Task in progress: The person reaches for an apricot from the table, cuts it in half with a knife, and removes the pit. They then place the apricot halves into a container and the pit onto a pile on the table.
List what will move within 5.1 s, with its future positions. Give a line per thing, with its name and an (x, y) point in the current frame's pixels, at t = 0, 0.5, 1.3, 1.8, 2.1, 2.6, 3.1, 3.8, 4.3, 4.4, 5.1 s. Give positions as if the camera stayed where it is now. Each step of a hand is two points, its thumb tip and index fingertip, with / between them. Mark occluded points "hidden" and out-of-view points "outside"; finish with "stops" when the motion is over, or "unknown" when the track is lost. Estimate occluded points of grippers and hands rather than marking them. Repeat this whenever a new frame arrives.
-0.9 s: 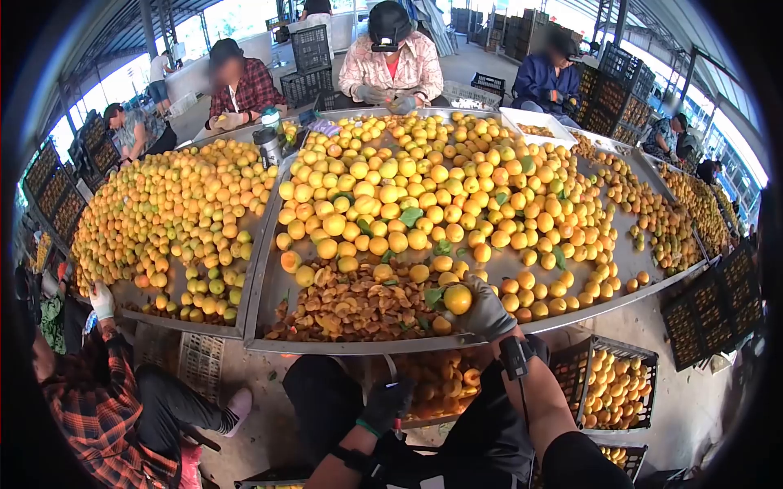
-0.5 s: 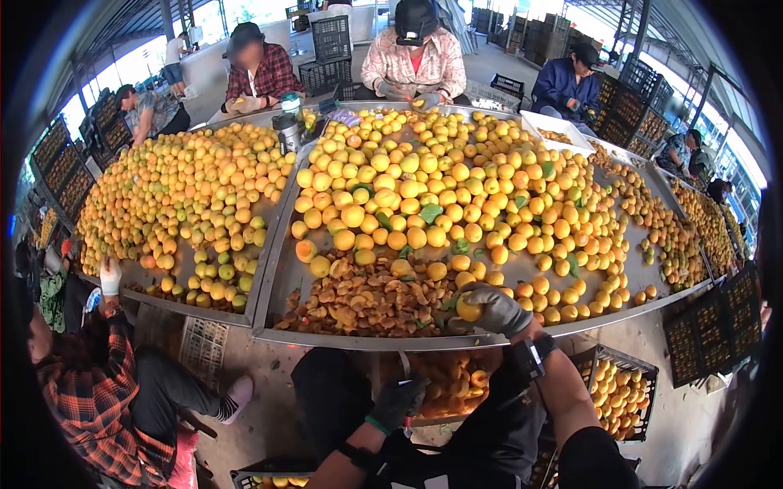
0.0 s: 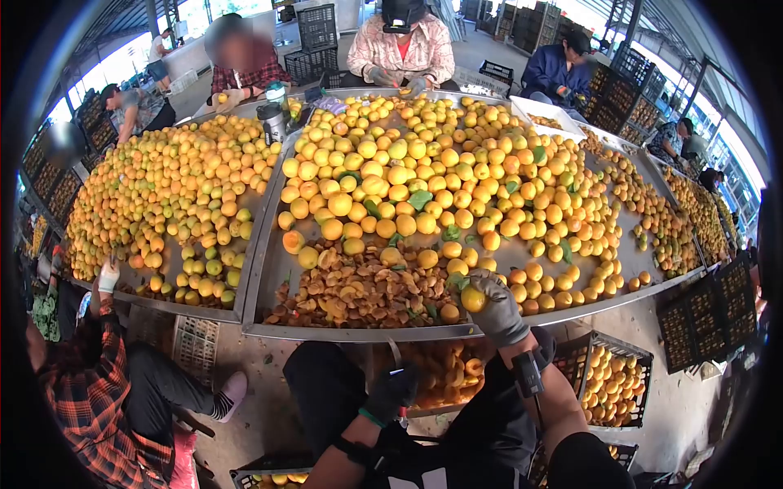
yellow apricot: (473, 298) (564, 380) (467, 409) (456, 411) (456, 414) (453, 412) (453, 416) (445, 414) (500, 380) (496, 389) (475, 416)
curved knife with red handle: (399, 369) (397, 372) (444, 417) (430, 411) (429, 416) (427, 410) (431, 416) (427, 407) (418, 383) (433, 397) (434, 433)
left hand: (412, 367)/(417, 366) (413, 373)/(412, 376) (446, 424)/(443, 412) (433, 421)/(423, 406) (433, 426)/(426, 411) (437, 426)/(421, 388) (426, 427)/(428, 395) (425, 429)/(421, 405) (432, 406)/(428, 381) (437, 419)/(431, 388) (442, 442)/(436, 422)
right hand: (463, 297)/(470, 285) (573, 364)/(568, 359) (467, 403)/(455, 388) (445, 435)/(447, 399) (438, 429)/(436, 412) (436, 424)/(438, 411) (436, 434)/(446, 399) (439, 425)/(437, 404) (517, 385)/(492, 360) (514, 393)/(487, 368) (465, 444)/(465, 408)

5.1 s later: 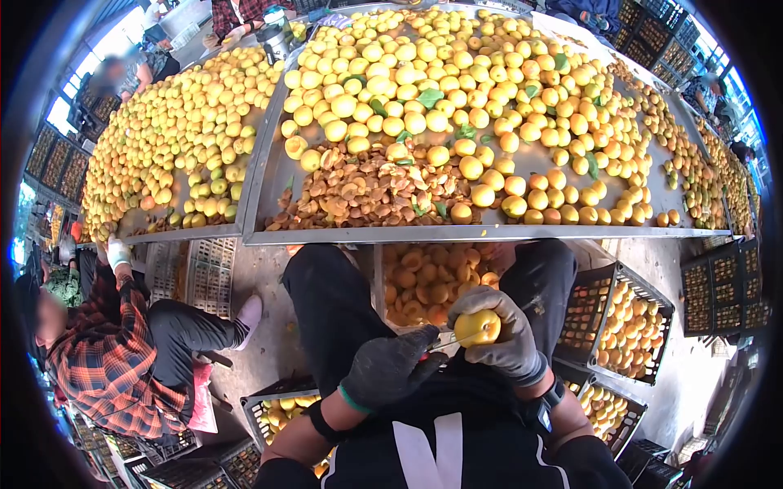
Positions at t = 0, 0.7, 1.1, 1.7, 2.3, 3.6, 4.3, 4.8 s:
yellow apricot: (477, 328) (475, 321) (473, 302) (463, 286) (450, 280) (462, 296) (449, 300) (456, 300)
curved knife with red handle: (432, 348) (437, 331) (439, 317) (439, 302) (433, 296) (444, 312) hidden hidden
left hand: (440, 361)/(434, 334) (425, 342)/(430, 321) (438, 334)/(430, 309) (442, 318)/(427, 294) (427, 309)/(422, 286) (446, 313)/(451, 265) (439, 326)/(431, 273) (452, 319)/(451, 270)
right hand: (464, 364)/(465, 316) (456, 346)/(467, 302) (457, 321)/(464, 279) (469, 299)/(459, 266) (468, 279)/(438, 272) (451, 309)/(457, 269) (444, 306)/(441, 285) (452, 311)/(457, 272)

